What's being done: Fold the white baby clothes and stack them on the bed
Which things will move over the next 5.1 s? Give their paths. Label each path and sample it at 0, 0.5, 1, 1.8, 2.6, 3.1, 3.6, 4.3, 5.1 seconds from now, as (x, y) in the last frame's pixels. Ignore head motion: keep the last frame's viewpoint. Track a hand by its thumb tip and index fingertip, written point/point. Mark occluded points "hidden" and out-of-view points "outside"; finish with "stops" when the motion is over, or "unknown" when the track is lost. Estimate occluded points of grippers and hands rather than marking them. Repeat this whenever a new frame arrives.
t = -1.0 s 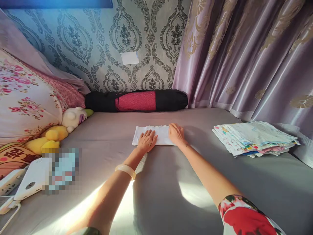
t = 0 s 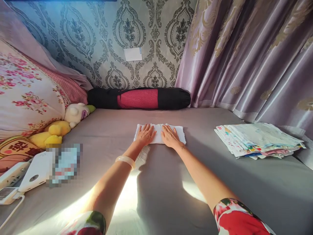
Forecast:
folded white baby garment: (159, 134) (159, 134) (159, 134) (159, 134) (159, 134) (159, 134) (159, 135) (164, 142) (163, 143)
left hand: (155, 132)/(153, 127) (152, 133)/(151, 128) (149, 133)/(146, 129) (147, 132)/(144, 128) (142, 131)/(140, 128) (137, 133)/(133, 136) (142, 136)/(137, 138) (145, 143)/(140, 143) (160, 140)/(159, 135)
right hand: (162, 132)/(162, 127) (163, 133)/(164, 127) (167, 133)/(170, 128) (174, 133)/(177, 127) (177, 131)/(179, 127) (181, 134)/(184, 137) (177, 137)/(179, 137) (184, 143)/(187, 147) (163, 141)/(160, 134)

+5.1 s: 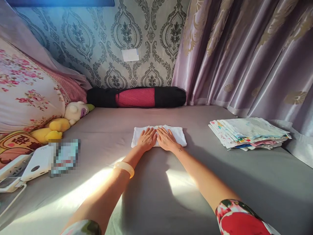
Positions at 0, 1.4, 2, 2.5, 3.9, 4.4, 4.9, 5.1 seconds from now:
left hand: (156, 135)/(156, 130) (145, 136)/(143, 131) (137, 135)/(139, 132) (136, 135)/(139, 132) (128, 135)/(133, 131) (126, 131)/(130, 129) (129, 130)/(134, 128) (137, 132)/(140, 128)
right hand: (159, 135)/(156, 129) (169, 134)/(171, 129) (174, 134)/(176, 128) (160, 132)/(161, 127) (143, 135)/(145, 129) (137, 135)/(139, 129) (134, 134)/(136, 128) (146, 131)/(146, 125)

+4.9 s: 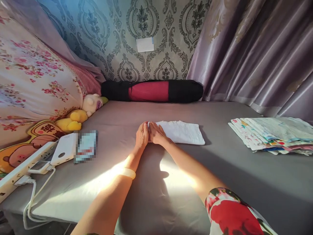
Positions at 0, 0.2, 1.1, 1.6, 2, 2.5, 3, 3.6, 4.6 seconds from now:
folded white baby garment: (175, 132) (175, 132) (175, 132) (173, 132) (175, 133) (178, 133) (181, 112) (178, 138) (173, 138)
left hand: (144, 124)/(149, 123) (152, 127)/(155, 123) (159, 126)/(159, 127) (156, 127)/(156, 125) (157, 127)/(157, 125) (156, 125)/(157, 125) (153, 107)/(157, 106) (151, 138)/(158, 140) unknown
right hand: (149, 129)/(150, 123) (161, 127)/(161, 121) (184, 126)/(180, 124) (186, 126)/(182, 124) (186, 126)/(183, 123) (194, 126)/(189, 124) (201, 109)/(194, 108) (201, 142)/(191, 144) (196, 126)/(190, 125)

